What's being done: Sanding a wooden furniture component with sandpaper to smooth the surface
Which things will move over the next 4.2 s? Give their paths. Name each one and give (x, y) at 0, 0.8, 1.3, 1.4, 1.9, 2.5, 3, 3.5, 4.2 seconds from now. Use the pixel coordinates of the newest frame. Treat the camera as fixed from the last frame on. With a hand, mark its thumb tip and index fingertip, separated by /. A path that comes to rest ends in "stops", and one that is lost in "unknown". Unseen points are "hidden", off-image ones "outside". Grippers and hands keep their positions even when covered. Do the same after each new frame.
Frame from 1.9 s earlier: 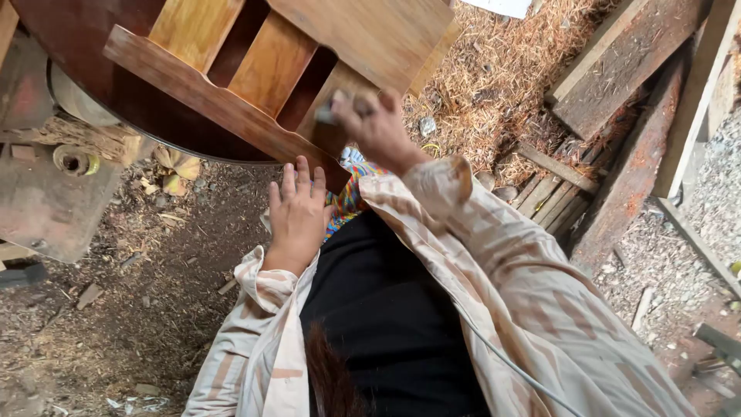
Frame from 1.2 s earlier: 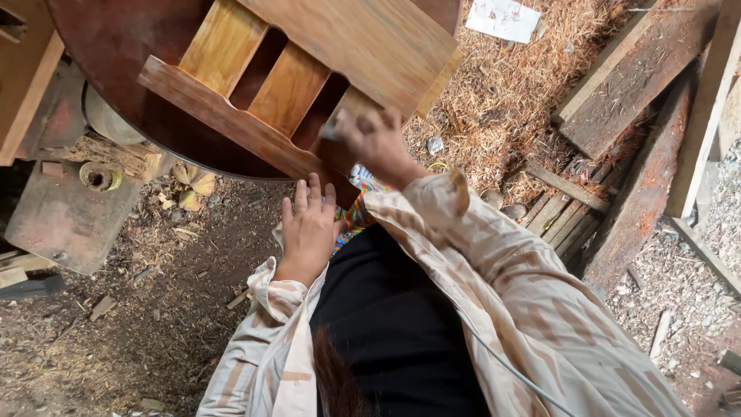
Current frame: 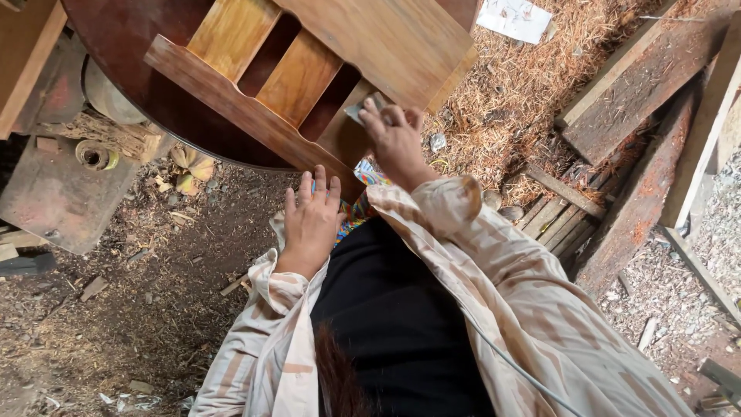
folded gray sandpaper: (362, 110) (375, 136) (368, 128) (388, 107) (392, 95) (364, 108) (342, 119) (364, 116) (349, 105)
left hand: (342, 216)/(334, 180) (347, 216)/(339, 180) (344, 214)/(337, 179) (346, 214)/(338, 179) (350, 211)/(339, 178) (357, 209)/(343, 176) (354, 210)/(343, 177) (348, 212)/(340, 176) (348, 215)/(336, 182)
right hand: (366, 130)/(358, 118) (374, 129)/(375, 121) (363, 135)/(377, 95) (375, 115)/(397, 77) (392, 108)/(392, 78) (374, 83)/(367, 72) (348, 139)/(336, 131) (370, 140)/(361, 107) (360, 118)/(349, 98)

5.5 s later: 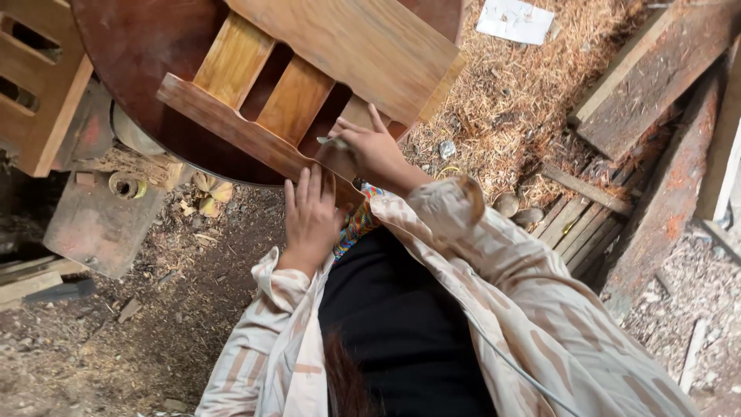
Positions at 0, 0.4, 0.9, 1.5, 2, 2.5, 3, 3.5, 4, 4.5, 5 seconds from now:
folded gray sandpaper: (330, 139) (475, 154) (410, 159) (376, 183) (337, 187) (340, 188) (333, 195) (340, 168) (314, 187) (328, 162) (310, 170)
left hand: (353, 205)/(330, 175) (387, 150)/(371, 107) (365, 211)/(361, 176) (321, 222)/(336, 194) (296, 234)/(257, 204) (295, 224)/(277, 210) (296, 224)/(279, 218) (303, 228)/(270, 194) (302, 232)/(274, 195) stops
right hand: (341, 149)/(337, 142) (479, 153)/(478, 143) (403, 163)/(398, 145) (373, 189)/(371, 171) (344, 204)/(331, 189) (334, 212)/(320, 200) (340, 211)/(322, 206) (354, 181)/(336, 169) (310, 214)/(304, 197) (340, 174)/(323, 165) (325, 172)/(315, 170)

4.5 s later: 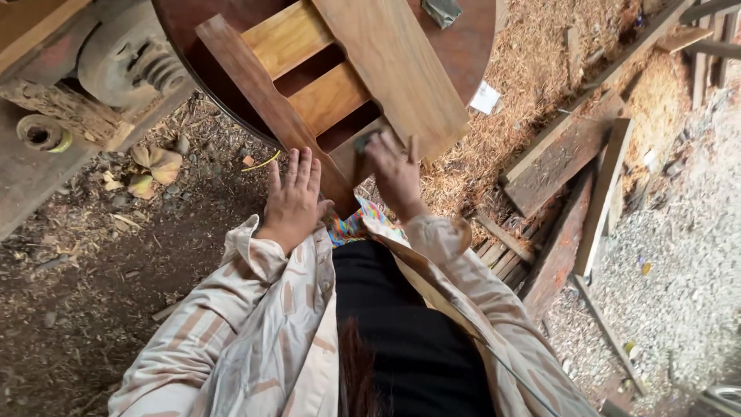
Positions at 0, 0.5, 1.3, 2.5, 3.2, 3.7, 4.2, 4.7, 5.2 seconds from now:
folded gray sandpaper: (367, 142) (350, 145) (444, 160) (381, 154) (379, 153) (357, 170) (356, 168) (359, 149) (351, 163)
left hand: (334, 204)/(317, 162) (334, 203)/(319, 162) (392, 168)/(392, 123) (383, 223)/(382, 203) (336, 186)/(316, 185) (330, 187)/(313, 184) (331, 186)/(314, 182) (336, 186)/(318, 174) (334, 183)/(315, 182)
right hand: (373, 156)/(364, 143) (365, 150)/(356, 146) (460, 156)/(456, 155) (372, 156)/(404, 115) (375, 151)/(379, 140) (346, 165)/(362, 149) (344, 157)/(365, 151) (344, 134)/(363, 131) (342, 147)/(358, 142)

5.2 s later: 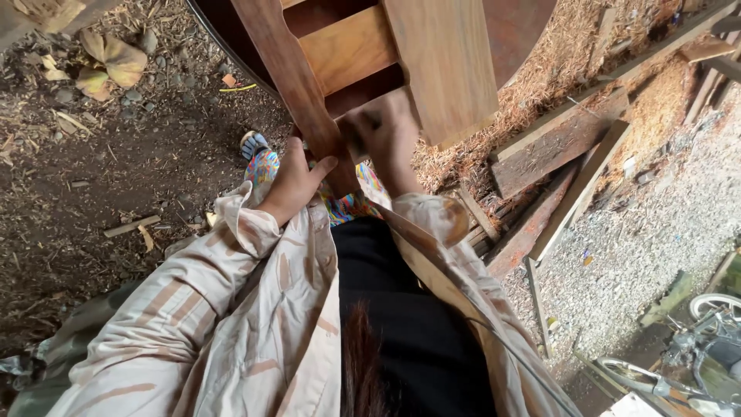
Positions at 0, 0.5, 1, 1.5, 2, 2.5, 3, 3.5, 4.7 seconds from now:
folded gray sandpaper: (355, 134) (361, 141) (397, 121) (366, 150) (390, 147) (420, 145) (400, 137) (370, 138) (360, 136)
right hand: (348, 113)/(368, 112) (361, 122)/(381, 119) (386, 103)/(412, 105) (366, 139)/(380, 138) (377, 138)/(396, 135) (403, 137)/(409, 133) (386, 155)/(381, 138) (375, 154)/(354, 143) (359, 170)/(342, 140)

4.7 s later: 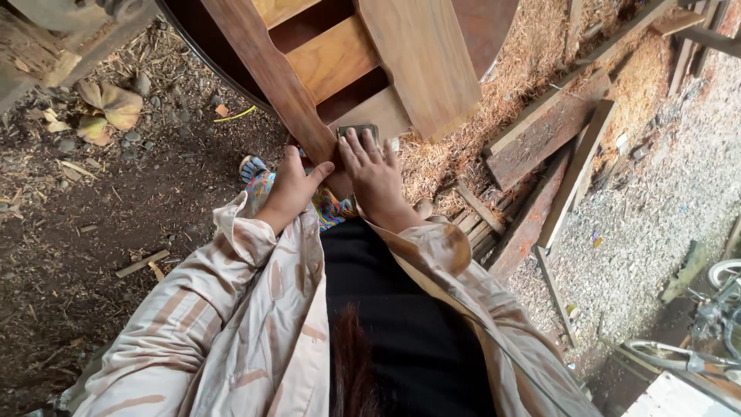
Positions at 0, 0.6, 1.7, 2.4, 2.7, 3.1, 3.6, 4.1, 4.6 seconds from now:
folded gray sandpaper: (358, 136) (353, 147) (381, 141) (353, 129) (338, 132) (342, 126) (388, 93) (360, 122) (341, 124)
right hand: (361, 169)/(340, 141) (348, 167)/(341, 151) (388, 148)/(381, 137) (357, 141)/(353, 121) (337, 154)/(327, 127) (346, 143)/(341, 124) (386, 106)/(388, 95) (369, 131)/(364, 116) (348, 140)/(341, 115)

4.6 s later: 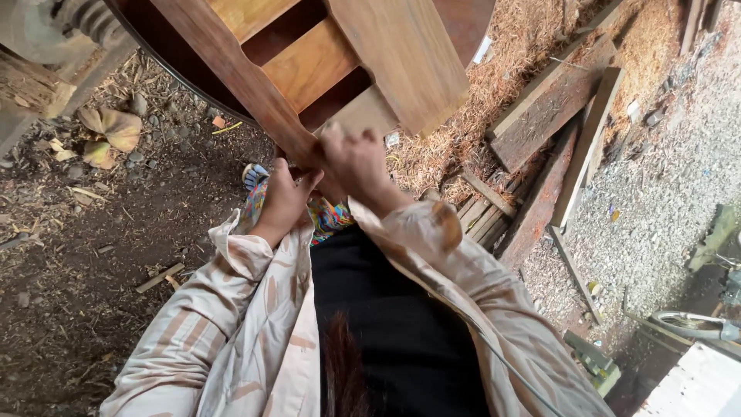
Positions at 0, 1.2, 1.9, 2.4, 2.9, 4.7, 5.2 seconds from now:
folded gray sandpaper: (326, 132) (326, 160) (333, 188) (334, 184) (329, 173) (317, 182) (305, 169)
left hand: (317, 167)/(295, 166) (243, 75)/(194, 32) (270, 73)/(235, 34) (293, 101)/(243, 48) (284, 85)/(247, 54) (280, 89)/(240, 58) (272, 88)/(236, 66)
right hand: (335, 147)/(325, 124) (340, 172)/(330, 177) (337, 234)/(334, 197) (344, 195)/(334, 196) (354, 182)/(328, 176) (315, 200)/(307, 192) (309, 188)/(297, 177)

